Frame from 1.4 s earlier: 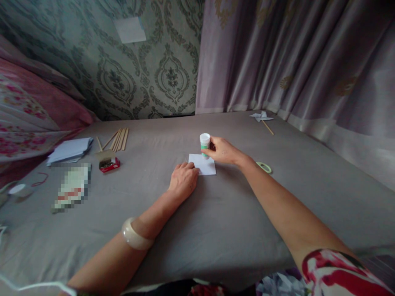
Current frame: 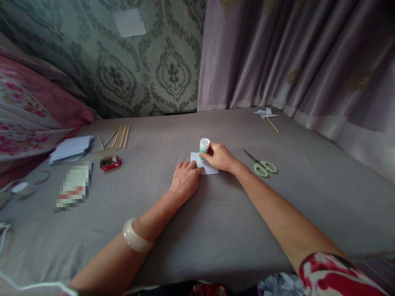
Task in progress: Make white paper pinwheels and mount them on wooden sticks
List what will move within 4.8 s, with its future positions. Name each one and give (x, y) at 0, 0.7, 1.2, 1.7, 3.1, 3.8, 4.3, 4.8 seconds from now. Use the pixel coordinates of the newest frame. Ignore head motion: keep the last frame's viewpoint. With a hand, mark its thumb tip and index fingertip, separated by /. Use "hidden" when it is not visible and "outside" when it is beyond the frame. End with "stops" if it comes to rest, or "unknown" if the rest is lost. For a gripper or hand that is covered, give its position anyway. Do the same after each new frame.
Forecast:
white and green glue stick: (204, 151) (206, 152) (203, 152) (222, 131) (188, 150) (150, 154) (129, 152) hidden
left hand: (200, 173)/(203, 173) (200, 173)/(203, 173) (200, 172)/(202, 174) (198, 166)/(198, 169) (197, 158)/(192, 148) (158, 157)/(155, 154) (138, 151)/(134, 148) unknown
right hand: (201, 156)/(204, 153) (202, 156)/(204, 154) (201, 157)/(203, 154) (219, 133)/(220, 130) (214, 152)/(214, 160) (213, 155)/(212, 163) stops

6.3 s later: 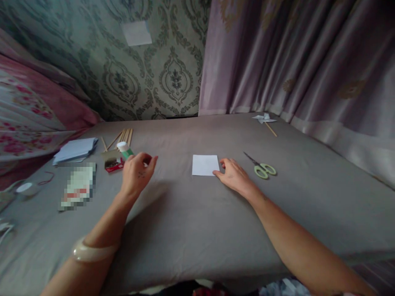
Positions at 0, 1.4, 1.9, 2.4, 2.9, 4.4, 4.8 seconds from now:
left hand: (156, 159)/(152, 164) (196, 165)/(193, 165) (196, 174)/(201, 164) (201, 174)/(202, 176) (200, 170)/(201, 172) (201, 174)/(202, 177) (201, 174)/(203, 175)
right hand: (215, 171)/(218, 164) (217, 163)/(217, 164) (217, 166)/(219, 167) (219, 167)/(219, 165) (211, 179)/(209, 171) (210, 173)/(209, 172) (210, 172)/(209, 172)

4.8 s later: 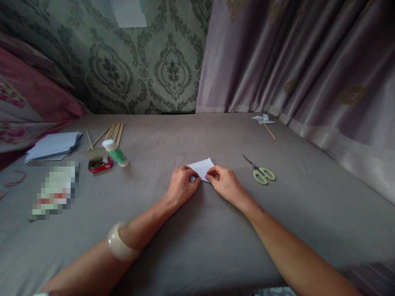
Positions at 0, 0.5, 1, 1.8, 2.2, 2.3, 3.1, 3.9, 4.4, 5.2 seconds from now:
right hand: (207, 176)/(206, 175) (207, 176)/(204, 175) (207, 176)/(203, 176) (207, 176)/(203, 176) (207, 176)/(203, 177) (207, 176)/(203, 177) (206, 176)/(203, 177) (218, 165)/(216, 165) (219, 166)/(217, 167) (219, 168)/(216, 167)

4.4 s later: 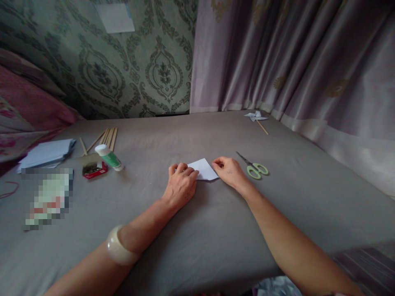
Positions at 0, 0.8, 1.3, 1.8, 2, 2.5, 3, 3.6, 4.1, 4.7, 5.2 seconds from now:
right hand: (213, 165)/(211, 166) (214, 167)/(211, 165) (206, 176)/(200, 172) (200, 181)/(199, 183) (199, 183)/(198, 185) (200, 177)/(197, 178) (200, 174)/(199, 172) (201, 173)/(201, 168) (201, 173)/(202, 167) (200, 173)/(200, 173) (200, 173)/(197, 174)

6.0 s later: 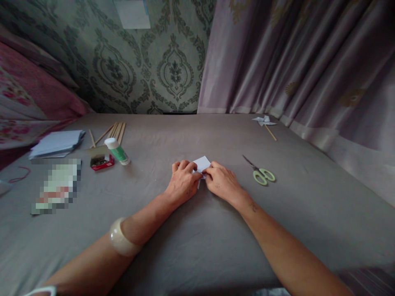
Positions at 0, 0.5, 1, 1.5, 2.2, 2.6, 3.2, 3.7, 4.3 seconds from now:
left hand: (198, 177)/(204, 179) (196, 175)/(202, 175) (196, 175)/(195, 170) (189, 170)/(194, 167) (195, 177)/(202, 176) (196, 178)/(202, 177) (194, 174)/(200, 172) (189, 170)/(194, 172) (199, 190)/(198, 186)
right hand: (208, 175)/(202, 175) (209, 175)/(203, 178) (223, 165)/(216, 162) (219, 168)/(213, 165) (219, 169)/(214, 167) (219, 169)/(214, 167) (214, 180)/(207, 175) (206, 185)/(202, 183) (202, 185)/(200, 184)

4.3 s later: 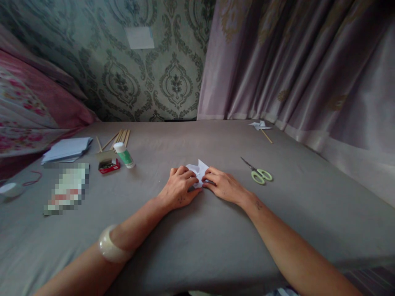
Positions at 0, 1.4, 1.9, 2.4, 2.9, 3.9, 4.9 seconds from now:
left hand: (201, 190)/(200, 186) (192, 184)/(197, 181) (192, 185)/(197, 184) (192, 185)/(199, 181) (192, 186)/(201, 182) (193, 185)/(200, 183) (191, 182)/(197, 180)
right hand: (204, 185)/(202, 184) (201, 185)/(199, 188) (202, 179)/(200, 179) (202, 179)/(203, 176) (202, 179)/(203, 176) (205, 179)/(199, 178) (203, 179)/(201, 183)

